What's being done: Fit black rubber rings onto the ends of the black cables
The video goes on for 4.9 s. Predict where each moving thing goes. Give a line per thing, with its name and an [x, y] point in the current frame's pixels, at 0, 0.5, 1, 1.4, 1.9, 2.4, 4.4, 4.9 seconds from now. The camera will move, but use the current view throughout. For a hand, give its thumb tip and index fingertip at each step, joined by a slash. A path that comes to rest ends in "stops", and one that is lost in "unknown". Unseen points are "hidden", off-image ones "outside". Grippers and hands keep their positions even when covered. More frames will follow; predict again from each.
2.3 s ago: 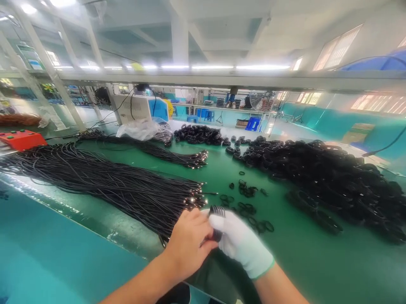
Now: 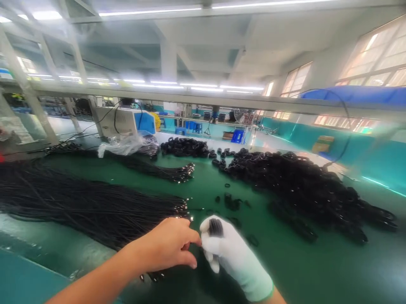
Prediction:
black cable with metal plugs: [216, 231] [202, 241] [216, 249] [219, 237] [207, 239] [201, 229] hidden hidden
black cable with metal plugs: hidden hidden hidden hidden hidden hidden [106, 219] [94, 201]
black rubber ring: [197, 246] [207, 257] [204, 264] hidden hidden hidden hidden hidden
left hand: [195, 268]/[196, 257] [205, 268]/[208, 231] [197, 251]/[197, 262] [204, 215]/[208, 214] [204, 229]/[215, 217] [200, 236]/[198, 236] [104, 223]/[112, 221] [90, 204]/[102, 202]
right hand: [207, 243]/[205, 229] [191, 253]/[201, 214] [207, 281]/[202, 240] [217, 257]/[205, 222] [215, 216]/[190, 238] [195, 251]/[193, 226] unknown

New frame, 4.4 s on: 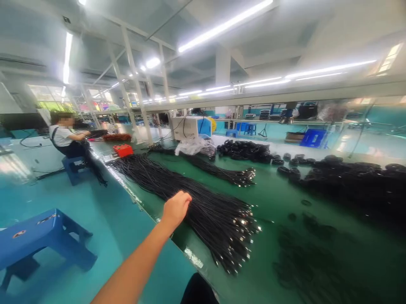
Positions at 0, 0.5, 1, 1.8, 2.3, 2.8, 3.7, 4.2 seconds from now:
black cable with metal plugs: [190, 200] [185, 184] [244, 227] [305, 218] [298, 261] [317, 262] [297, 255] [298, 262]
left hand: [189, 203]/[193, 202] [184, 186]/[189, 187] [234, 217]/[242, 218] [257, 214]/[256, 220] [282, 237]/[282, 243] [266, 244]/[269, 253] [273, 265]/[268, 271] [259, 234]/[260, 243]

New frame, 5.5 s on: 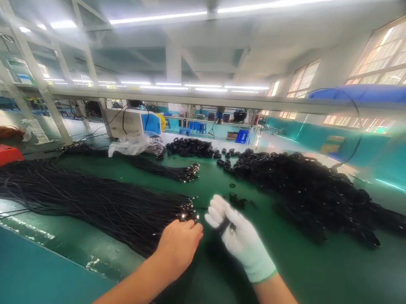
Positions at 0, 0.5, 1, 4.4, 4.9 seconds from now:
black cable with metal plugs: [223, 226] [204, 246] [200, 263] [203, 264] [212, 239]
left hand: [196, 230]/[196, 237] [202, 247]/[193, 240] [197, 235]/[194, 239] [195, 242]/[213, 247] [202, 226]/[208, 222]
right hand: [228, 207]/[220, 198] [198, 238]/[194, 233] [195, 257]/[184, 256] unknown

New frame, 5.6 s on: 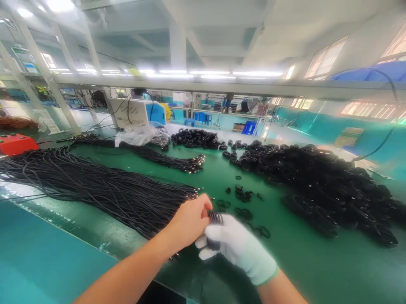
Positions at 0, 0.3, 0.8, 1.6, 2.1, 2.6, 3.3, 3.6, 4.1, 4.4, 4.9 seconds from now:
black cable with metal plugs: [214, 230] [219, 225] [213, 230] [254, 207] [234, 208] [238, 219] [218, 222] [223, 218] [234, 221] [224, 220] [218, 211]
black rubber ring: hidden hidden hidden [221, 207] [219, 211] [219, 228] [216, 238] [217, 224] hidden hidden hidden
left hand: [207, 220]/[209, 216] [213, 247]/[212, 246] [203, 225]/[210, 227] [214, 212]/[217, 212] [219, 212]/[217, 214] [214, 227]/[210, 229] [217, 248]/[224, 218] [214, 229]/[217, 228] [219, 207]/[221, 201] [220, 213]/[232, 207] [214, 202]/[215, 205]
right hand: [209, 230]/[200, 224] [213, 225]/[208, 226] [203, 247]/[198, 233] [249, 200]/[243, 196] [222, 209]/[226, 201] [232, 241]/[224, 223] [213, 242]/[212, 207] [216, 230]/[215, 208] [230, 235]/[219, 210] [233, 217]/[214, 215] [218, 223]/[212, 206]

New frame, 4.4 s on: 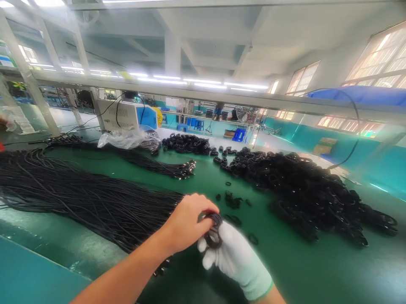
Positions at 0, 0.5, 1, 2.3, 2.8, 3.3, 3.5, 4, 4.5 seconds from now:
black cable with metal plugs: [213, 230] [207, 220] [201, 228] [232, 224] [288, 202] hidden hidden hidden hidden
black cable with metal plugs: hidden hidden hidden hidden hidden hidden hidden [142, 183] [154, 185]
left hand: [209, 223]/[221, 215] [203, 211]/[205, 214] [191, 223]/[204, 217] [196, 220]/[198, 220] unknown
right hand: [222, 227]/[203, 224] [206, 233]/[201, 215] [199, 248]/[195, 224] [232, 224]/[225, 222] [288, 201]/[294, 191] [270, 195]/[271, 186] [216, 212]/[220, 199] [205, 224]/[208, 212] [222, 210]/[218, 204]

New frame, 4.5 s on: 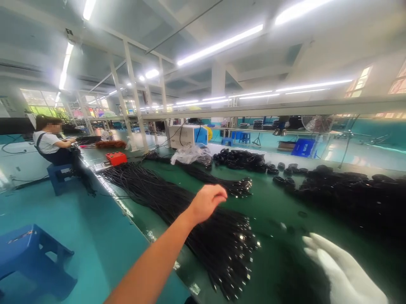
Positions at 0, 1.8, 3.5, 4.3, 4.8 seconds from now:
black cable with metal plugs: [225, 198] [318, 279] [313, 287] outside [309, 269]
left hand: [224, 196]/[226, 197] [269, 271]/[270, 280] [260, 248]/[263, 261] [275, 269]/[271, 271] [276, 269]/[273, 278]
right hand: [312, 245]/[302, 236] [335, 251]/[324, 255] [334, 275]/[303, 257] [293, 296]/[261, 278] [319, 247]/[297, 229]

